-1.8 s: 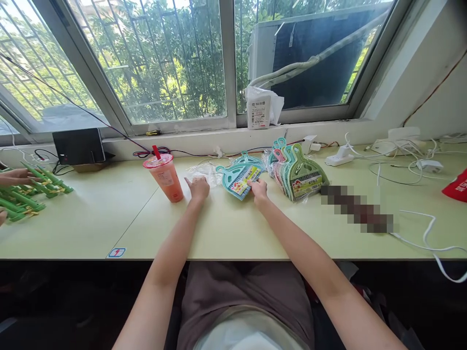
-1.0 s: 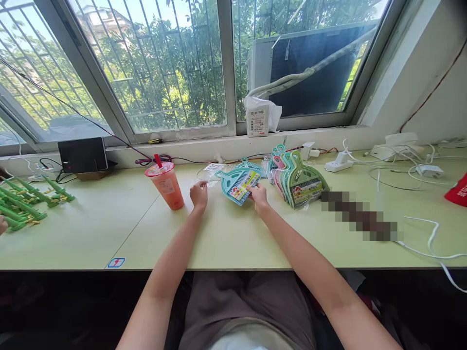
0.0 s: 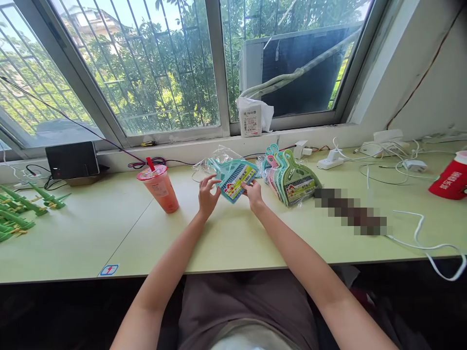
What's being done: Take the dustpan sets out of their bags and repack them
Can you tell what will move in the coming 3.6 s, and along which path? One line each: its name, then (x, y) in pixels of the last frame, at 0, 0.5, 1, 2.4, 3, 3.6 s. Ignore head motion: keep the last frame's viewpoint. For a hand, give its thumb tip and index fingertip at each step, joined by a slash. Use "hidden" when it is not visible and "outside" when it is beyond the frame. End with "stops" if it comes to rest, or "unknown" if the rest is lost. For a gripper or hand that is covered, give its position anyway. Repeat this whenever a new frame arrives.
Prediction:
teal dustpan and brush set: (233, 179) (229, 177) (229, 178) (232, 176) (212, 176) (218, 186)
clear plastic bag: (217, 165) (217, 166) (219, 168) (231, 176) (212, 176) (218, 187)
left hand: (220, 186)/(219, 180) (213, 176)/(217, 176) (220, 178)/(225, 178) (234, 191)/(229, 184) (207, 186)/(207, 180) (209, 191)/(213, 188)
right hand: (240, 183)/(244, 180) (236, 184)/(240, 181) (235, 183)/(240, 181) (240, 185)/(245, 182) (242, 181)/(233, 172) (233, 197)/(231, 186)

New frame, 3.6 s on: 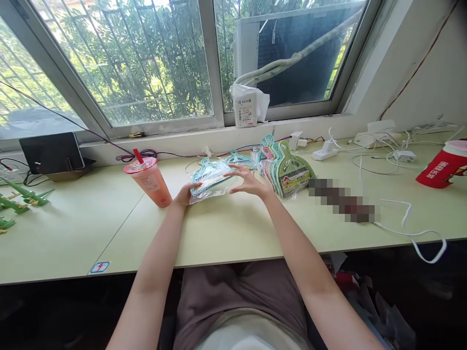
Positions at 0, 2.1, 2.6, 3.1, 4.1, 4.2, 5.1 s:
teal dustpan and brush set: (212, 179) (221, 159) (236, 161) stops
clear plastic bag: (211, 180) (221, 160) (236, 162) stops
green dustpan: (292, 171) (292, 171) (292, 171) (292, 171) (292, 171) (292, 171) (241, 155)
green hand brush: (292, 169) (292, 169) (292, 169) (292, 169) (292, 169) (292, 169) (241, 153)
colourful paper label card: (295, 179) (295, 179) (295, 179) (295, 179) (295, 179) (295, 179) (248, 166)
clear plastic bag: (292, 174) (292, 174) (292, 174) (292, 174) (292, 174) (292, 174) (242, 156)
left hand: (202, 184)/(206, 181) (216, 168)/(208, 162) unknown
right hand: (226, 190)/(225, 179) (239, 169)/(244, 159) (227, 181)/(217, 177) (228, 181)/(219, 181) (306, 172)/(307, 168) (305, 171)/(308, 170) (260, 140)/(264, 142)

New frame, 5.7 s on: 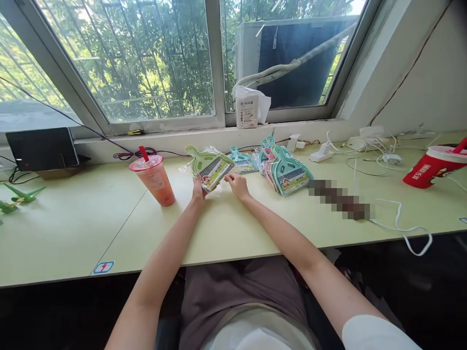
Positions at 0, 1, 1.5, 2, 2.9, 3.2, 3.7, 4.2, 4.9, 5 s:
green dustpan: (210, 168) (214, 173) (220, 172) (221, 160) (204, 167) (199, 163) (219, 166) (186, 159) (213, 191) (214, 191)
green hand brush: (210, 167) (213, 173) (219, 172) (219, 159) (205, 166) (202, 161) (223, 166) (229, 163) (250, 192) (251, 193)
colourful paper label card: (217, 176) (225, 174) (230, 174) (228, 167) (221, 180) (236, 181) stops
clear plastic bag: (209, 167) (199, 165) (185, 166) (184, 172) (191, 168) stops
left hand: (199, 170)/(204, 171) (182, 174)/(186, 173) (180, 180)/(182, 177) (184, 178)/(185, 177) (193, 169)/(198, 170) (197, 170)/(198, 168) (221, 175)/(219, 170) (179, 165)/(181, 166) (201, 179)/(200, 182) (202, 180)/(201, 183)
right hand: (225, 174)/(225, 179) (230, 174)/(236, 171) (231, 174)/(238, 171) (231, 168)/(238, 169) (225, 182)/(227, 184) (231, 178)/(233, 170) (222, 170)/(225, 169) (228, 156)/(230, 160) (253, 179)/(250, 178) (255, 179)/(251, 179)

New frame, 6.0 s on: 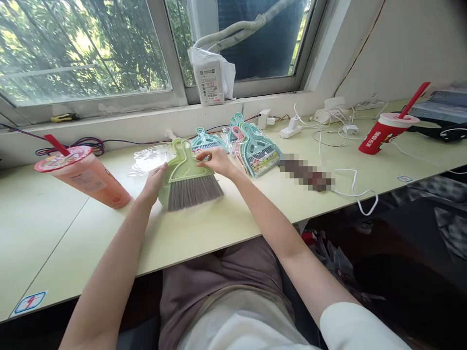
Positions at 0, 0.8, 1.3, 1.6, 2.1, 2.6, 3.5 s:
green hand brush: (190, 176) (191, 179) (190, 186) (192, 179) (185, 176) stops
left hand: (168, 164)/(172, 168) (185, 169)/(187, 175) (186, 176)/(184, 182) (187, 175)/(185, 178) (180, 175)/(177, 176) (179, 176)/(177, 176) (177, 179)/(174, 176)
right hand: (199, 163)/(197, 160) (190, 167)/(195, 166) (191, 172)/(195, 171) (196, 167)/(194, 165) (297, 150)/(288, 152) (310, 151)/(300, 153) (332, 166)/(324, 170)

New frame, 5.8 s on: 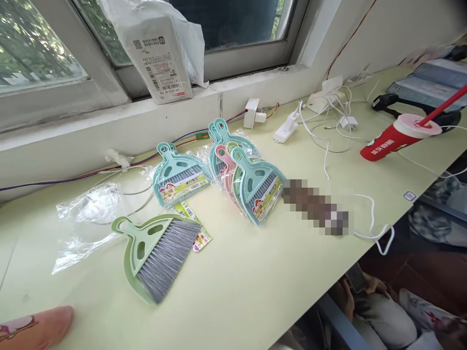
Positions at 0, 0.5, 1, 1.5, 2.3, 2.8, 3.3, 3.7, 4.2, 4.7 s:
green dustpan: (153, 252) (153, 252) (153, 252) (167, 232) (230, 308) (165, 249) (140, 238) (168, 239) (168, 249) (159, 239)
green hand brush: (155, 248) (155, 248) (155, 248) (167, 238) (231, 320) (162, 255) (138, 247) (164, 250) (163, 264) (155, 250)
colourful paper label card: (194, 226) (194, 226) (194, 226) (194, 226) (206, 224) (214, 223) (192, 227) (188, 233) (187, 235) (179, 231)

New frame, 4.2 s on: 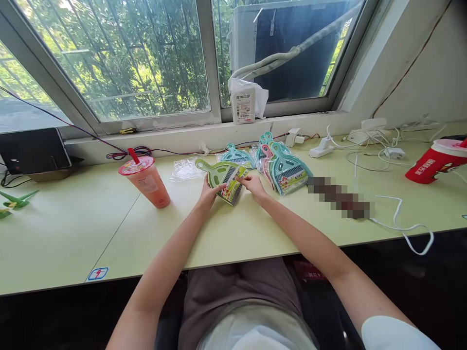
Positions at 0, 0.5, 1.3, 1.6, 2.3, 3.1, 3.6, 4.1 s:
clear plastic bag: (185, 170) (185, 170) (185, 170) (185, 170) (191, 176) (201, 172) (208, 166) (210, 161)
left hand: (227, 185)/(216, 171) (223, 185)/(209, 169) (204, 172)/(208, 171) (209, 185)/(209, 182) (196, 185)/(192, 184) (196, 181)/(199, 182) (209, 178)/(211, 174) (203, 168)/(204, 168)

